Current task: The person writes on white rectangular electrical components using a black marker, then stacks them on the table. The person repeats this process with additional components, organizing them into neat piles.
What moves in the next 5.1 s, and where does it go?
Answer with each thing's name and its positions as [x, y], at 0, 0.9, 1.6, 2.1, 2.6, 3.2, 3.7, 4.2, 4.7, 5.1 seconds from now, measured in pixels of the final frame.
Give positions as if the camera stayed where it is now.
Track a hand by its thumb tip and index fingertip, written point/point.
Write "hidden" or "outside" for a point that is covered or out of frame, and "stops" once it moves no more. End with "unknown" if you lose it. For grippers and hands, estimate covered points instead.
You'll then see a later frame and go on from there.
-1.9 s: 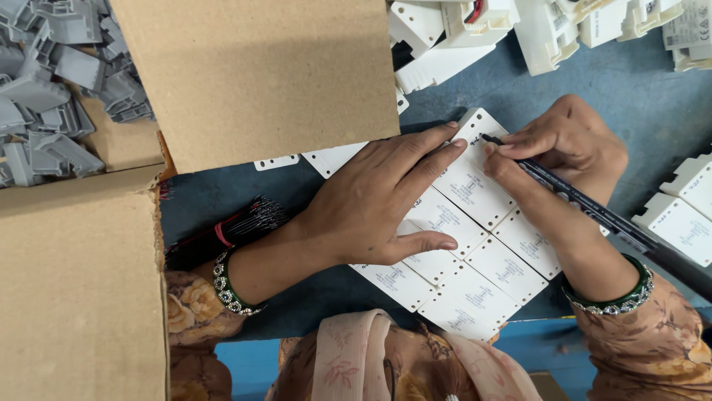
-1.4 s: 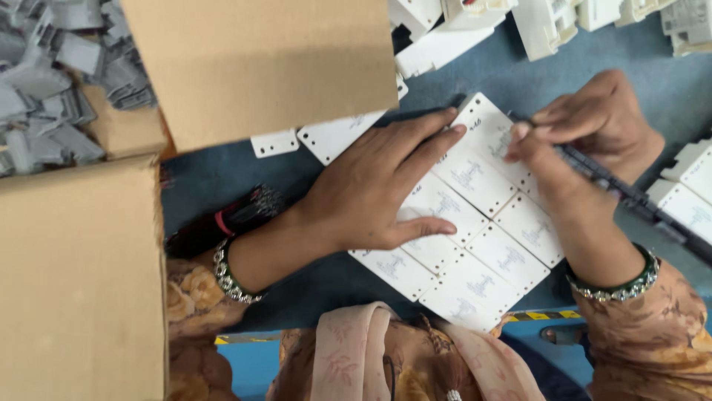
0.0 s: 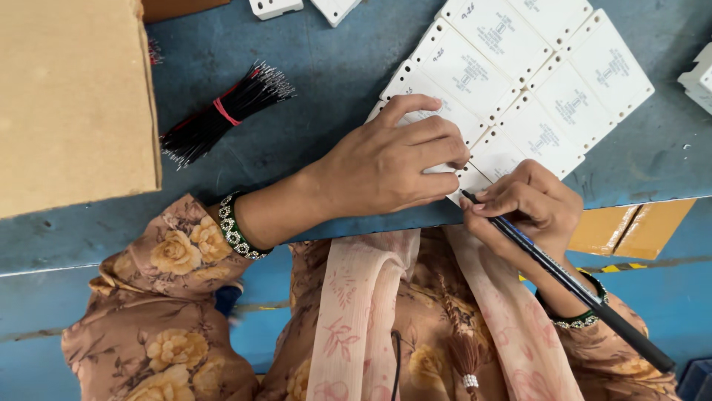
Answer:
black marker: [567, 281] [568, 279] [568, 278] [569, 274] [571, 273] [597, 266] [586, 265] [586, 263] stops
left hand: [449, 184]/[439, 183] [440, 184]/[441, 182] [447, 186]/[441, 182] [444, 190]/[439, 182] [442, 190]/[440, 184] [424, 207]/[463, 158] [431, 194]/[460, 170] [437, 186]/[460, 170] [433, 194]/[460, 170] [434, 197]/[463, 172]
right hand: [466, 203]/[488, 211] [467, 201]/[485, 205] [465, 203]/[485, 206] [468, 199]/[486, 203] [470, 199]/[487, 202] [480, 193]/[503, 204] [484, 193]/[504, 198] [486, 192]/[505, 192] stops

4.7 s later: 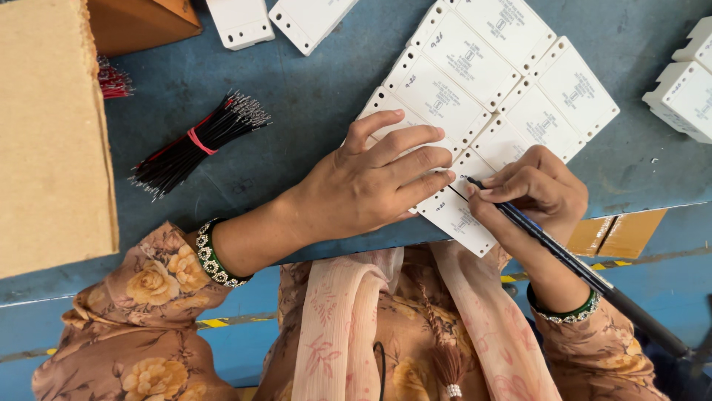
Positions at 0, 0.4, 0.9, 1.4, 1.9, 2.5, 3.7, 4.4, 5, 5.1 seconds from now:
black marker: [576, 266] [576, 265] [579, 263] [586, 262] [584, 246] [591, 243] [595, 245] [600, 235] [604, 212] [602, 211]
left hand: [417, 200]/[444, 176] [419, 203]/[446, 177] [418, 202]/[444, 179] [421, 213]/[447, 179] [444, 239]/[456, 152] [446, 236]/[452, 152] [444, 236]/[451, 157] [446, 238]/[450, 159] [464, 212]/[473, 117] [462, 208]/[471, 118]
right hand: [472, 192]/[493, 198] [472, 192]/[492, 196] [474, 185]/[497, 196] [477, 189]/[500, 199] [479, 175]/[497, 178] [481, 174]/[501, 180] [485, 172]/[504, 182] [490, 163]/[512, 175] [496, 148]/[515, 150] [496, 147]/[516, 149]

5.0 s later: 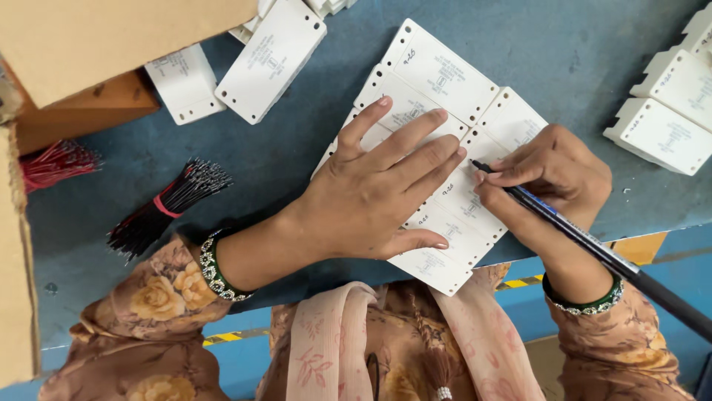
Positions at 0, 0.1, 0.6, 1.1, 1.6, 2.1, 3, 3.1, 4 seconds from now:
black marker: [594, 247] [593, 246] [588, 242] [593, 240] [591, 240] [591, 241] [613, 211] [604, 218] [602, 235]
right hand: [481, 179]/[500, 181] [482, 177]/[501, 179] [485, 176]/[502, 175] [486, 174]/[506, 175] [485, 174]/[506, 174] [486, 172]/[505, 173] [510, 155]/[533, 158] [494, 157]/[517, 166] [495, 165]/[514, 168]

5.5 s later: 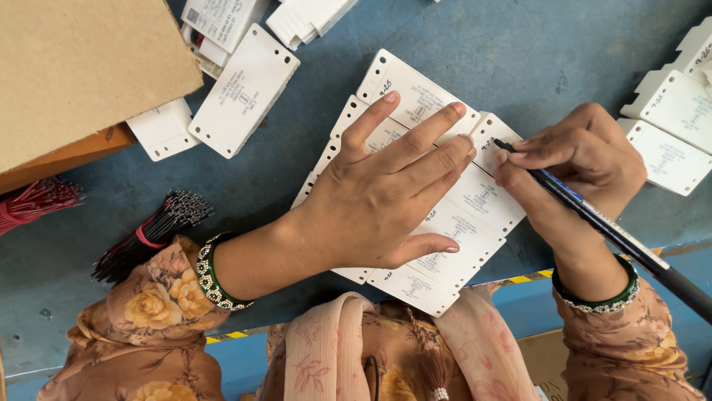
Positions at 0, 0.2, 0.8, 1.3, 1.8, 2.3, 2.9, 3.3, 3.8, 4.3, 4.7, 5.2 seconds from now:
black marker: [610, 229] [613, 229] outside [632, 229] [552, 146] [578, 165] outside [709, 213] [700, 254] [648, 279] [560, 235] [564, 105]
row of white components: [463, 226] [463, 226] [463, 226] [463, 226] [488, 186] [514, 195] outside [626, 205] [601, 189] outside [671, 68] [671, 68]
row of white components: [376, 169] [376, 169] [376, 169] [376, 169] [376, 169] [376, 169] [376, 169] [376, 169] [376, 169] [376, 169] [394, 141] [461, 120]
left hand: [451, 255]/[447, 162] [452, 253]/[448, 160] [449, 259]/[466, 150] [326, 296]/[292, 239] [423, 244]/[447, 218] [445, 263]/[478, 234] [643, 232]/outside [539, 288]/[592, 263] [535, 266]/[579, 232] [638, 170]/outside [334, 263]/[348, 173] [401, 229]/[416, 177]
right hand: [501, 156]/[525, 164] [502, 155]/[524, 166] [683, 199]/[658, 180] [617, 159]/[609, 151] [513, 100]/[568, 65] [552, 118]/[598, 88] outside [690, 160]/outside [704, 194]/outside [668, 212]/[693, 220] [508, 194]/[545, 167] [518, 67]/[571, 10]

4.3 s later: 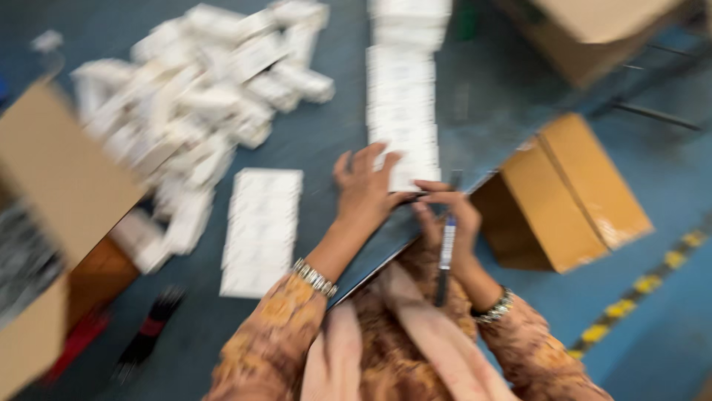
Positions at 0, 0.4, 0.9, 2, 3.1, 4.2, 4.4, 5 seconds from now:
black marker: [447, 242] [363, 240] [326, 187] [483, 150] [437, 153] [340, 230] [356, 230] [317, 251]
row of white components: [405, 134] [400, 155] stops
row of white components: [263, 233] [260, 234] [291, 214] [393, 90] stops
white rectangular component: hidden hidden hidden hidden [246, 206] [238, 257] [244, 275] [235, 294]
white rectangular component: hidden hidden hidden hidden [285, 164] [286, 214] [297, 232] [256, 258]
left hand: [411, 194]/[401, 152] [262, 324]/[235, 256] [289, 282]/[265, 244] [333, 119]/[316, 84] [276, 177]/[283, 147] [220, 254]/[244, 245] [246, 271]/[257, 261] [206, 266]/[182, 252]
right hand: [418, 203]/[428, 200] [325, 234]/[323, 212] [293, 185]/[295, 161] [459, 101]/[464, 99] [420, 113]/[424, 118] [308, 214]/[307, 199] [316, 204]/[320, 203] [278, 230]/[285, 223]

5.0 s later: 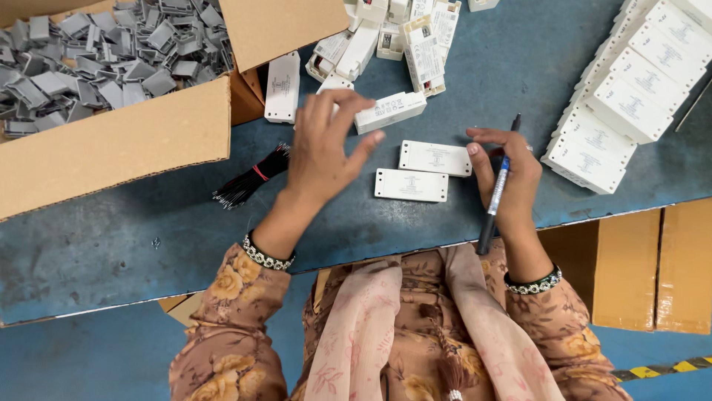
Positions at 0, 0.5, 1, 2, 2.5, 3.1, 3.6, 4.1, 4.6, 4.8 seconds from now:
black marker: [500, 186] [516, 202] [512, 206] [523, 206] [477, 127] [518, 189] [529, 203] [523, 217] stops
white rectangular component: [435, 158] [433, 156] [433, 156] [433, 156] [426, 175] [442, 171] stops
white rectangular component: [390, 111] [432, 111] [431, 114] [421, 135] [444, 143] stops
white rectangular component: [423, 56] [423, 56] [432, 67] [446, 110] [433, 116] [466, 118] stops
white rectangular component: [443, 28] [443, 28] [443, 28] [443, 28] [443, 28] [443, 28] [443, 28] [499, 35] [483, 83] [483, 83]
white rectangular component: [483, 4] [483, 4] [483, 4] [483, 4] [483, 4] [483, 4] [483, 4] outside [523, 38] [523, 44]
left hand: [381, 137]/[368, 107] [420, 107]/[428, 93] [435, 61]/[450, 60] [444, 155]/[464, 134] [415, 234]/[407, 150] [393, 128]/[397, 75] [431, 88]/[415, 43] [482, 65]/[511, 23] [498, 56]/[508, 23] [491, 36]/[505, 22]
right hand: [470, 142]/[479, 139] [491, 157]/[502, 151] [481, 164]/[495, 157] [491, 162]/[502, 151] [435, 102]/[446, 86] [500, 135]/[514, 123] [511, 154]/[523, 141] [506, 167]/[518, 158] [507, 168]/[516, 161] [506, 168]/[514, 162]

